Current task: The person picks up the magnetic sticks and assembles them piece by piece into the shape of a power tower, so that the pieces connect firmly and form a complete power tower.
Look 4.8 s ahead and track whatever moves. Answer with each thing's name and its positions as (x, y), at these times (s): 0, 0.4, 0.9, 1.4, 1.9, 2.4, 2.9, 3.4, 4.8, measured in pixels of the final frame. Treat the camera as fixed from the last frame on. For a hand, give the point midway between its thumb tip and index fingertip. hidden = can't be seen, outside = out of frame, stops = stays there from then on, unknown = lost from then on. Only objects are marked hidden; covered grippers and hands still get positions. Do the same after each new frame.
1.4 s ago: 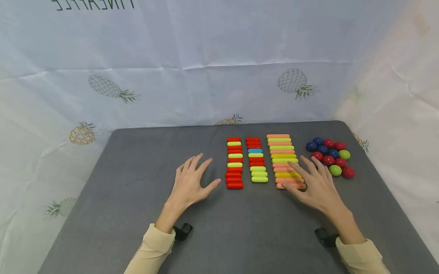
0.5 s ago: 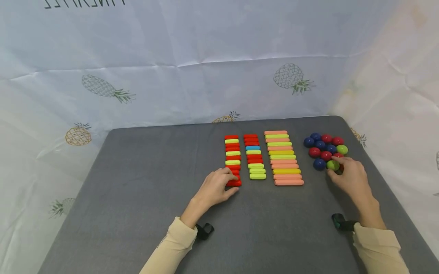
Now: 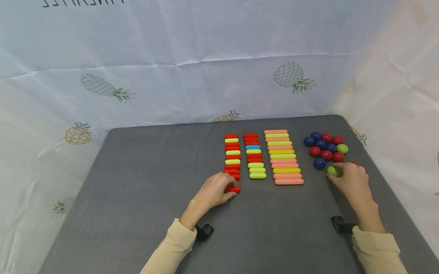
short red magnetic stick: (233, 190) (230, 195) (233, 195) (233, 197) (228, 206) (221, 207) (221, 205) (221, 199) (210, 206)
green magnetic ball: (333, 171) (327, 176) (271, 182) (246, 190) (225, 191) (208, 202) (208, 205) (210, 203) (210, 219)
green magnetic ball: (342, 148) (342, 148) (342, 148) (342, 148) (342, 148) (342, 147) (349, 147) (310, 144) (207, 188)
left hand: (236, 194) (234, 199) (237, 198) (240, 196) (231, 198) (221, 210) (221, 211) (222, 206) (212, 191)
right hand: (333, 172) (328, 177) (271, 185) (243, 193) (302, 149) (351, 143) (353, 144) (311, 142) (227, 185)

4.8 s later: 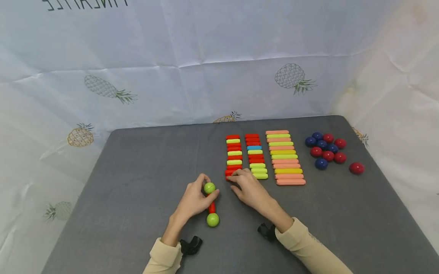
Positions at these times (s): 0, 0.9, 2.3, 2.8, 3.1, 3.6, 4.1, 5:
short red magnetic stick: (212, 206) (218, 206) (219, 214) (221, 218) (222, 217) (223, 214) stops
green magnetic ball: (213, 219) (226, 218) (228, 227) (232, 227) (235, 226) (236, 223) (234, 224) (231, 225)
green magnetic ball: (209, 188) (209, 192) (210, 199) (210, 204) (211, 204) (211, 201) stops
short red magnetic stick: (232, 178) (222, 186) (223, 196) stops
dark blue magnetic ball: (321, 164) (321, 164) hidden (321, 165) (305, 159) (240, 184) (235, 187) (234, 189)
left hand: (214, 192) (217, 192) (224, 201) (222, 204) (221, 204) (224, 200) stops
right hand: (229, 185) (220, 190) (307, 153) (320, 165) (302, 159) (237, 187) (231, 191) (230, 194)

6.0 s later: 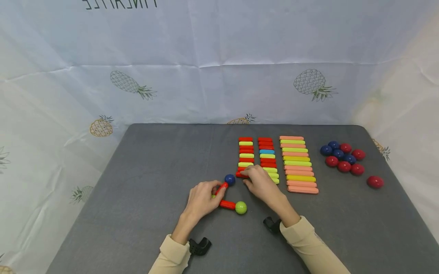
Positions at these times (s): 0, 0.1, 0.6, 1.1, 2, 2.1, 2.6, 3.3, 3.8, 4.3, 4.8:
green magnetic ball: (214, 197) (214, 198) (215, 202) (215, 206) (217, 202) stops
short red magnetic stick: (242, 175) (243, 176) (245, 180) (235, 184) (235, 191) stops
short red magnetic stick: (241, 169) (241, 169) (241, 169) (241, 169) (241, 169) (241, 169) (244, 170) (245, 173) (237, 166) (231, 172) (231, 172)
right hand: (242, 180) (242, 180) (241, 183) (233, 187) (233, 192) (233, 192) (242, 175) (243, 174) (234, 168) (229, 176) (228, 178)

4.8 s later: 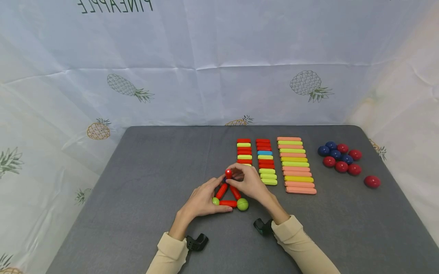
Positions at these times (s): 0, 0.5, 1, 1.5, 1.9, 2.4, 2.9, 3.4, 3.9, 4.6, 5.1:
short red magnetic stick: (228, 204) (229, 202) (231, 204) (232, 208) (234, 211) (234, 204) (236, 189) stops
green magnetic ball: (242, 204) (243, 201) (244, 201) (246, 206) (247, 205) (243, 194) (234, 176) stops
green magnetic ball: (215, 202) (216, 202) (216, 207) (218, 210) (220, 216) (223, 214) (237, 202) (240, 200) stops
short red magnetic stick: (222, 191) (221, 191) (221, 193) (223, 196) (223, 201) (220, 199) (226, 197) stops
dark blue magnetic ball: (227, 180) (225, 180) (225, 182) (228, 185) (226, 188) (217, 187) (212, 192) stops
short red magnetic stick: (236, 193) (234, 189) (234, 191) (236, 195) (236, 196) (230, 190) (224, 183) stops
short red magnetic stick: (229, 174) (225, 174) (224, 176) (227, 179) (225, 183) (216, 181) (211, 185) stops
short lime-yellow magnetic stick: hidden (243, 166) (242, 169) (244, 173) (242, 175) (239, 170) (238, 170) (234, 167) stops
left hand: (229, 192) (228, 191) (221, 199) (224, 199) (225, 203) (223, 201) (218, 196) (221, 194) stops
right hand: (226, 179) (243, 169) (242, 174) (244, 174) (240, 175) (238, 172) (236, 173) (232, 170) (229, 172) (237, 165) (242, 167)

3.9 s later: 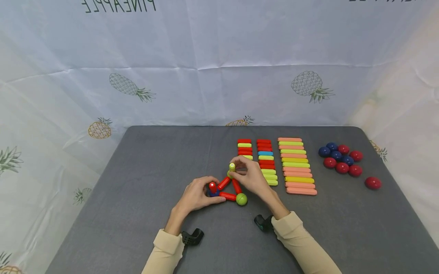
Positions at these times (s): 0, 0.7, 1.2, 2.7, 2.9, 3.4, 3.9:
short red magnetic stick: (244, 162) (244, 162) (245, 164) (240, 185) (242, 188) stops
right hand: (229, 171) (238, 165) (243, 167) (238, 189) (240, 193) (248, 190) (329, 166)

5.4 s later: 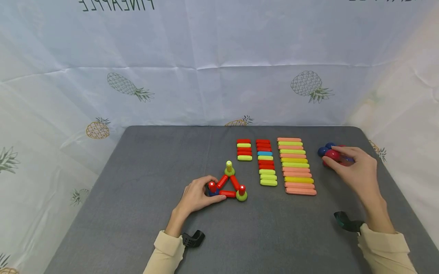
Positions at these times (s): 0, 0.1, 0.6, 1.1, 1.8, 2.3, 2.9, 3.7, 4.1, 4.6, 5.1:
dark red magnetic ball: (332, 157) (322, 153) (269, 149) (235, 155) (229, 159) stops
dark red magnetic ball: (329, 162) (329, 162) (329, 162) (329, 162) (329, 162) (329, 162) (329, 162) (329, 161) (329, 161) (328, 161) (318, 150)
right hand: (332, 154) (321, 152) (267, 149) (232, 156) (225, 162) (225, 163) (251, 148) (327, 150) (326, 161) (328, 162) (317, 151)

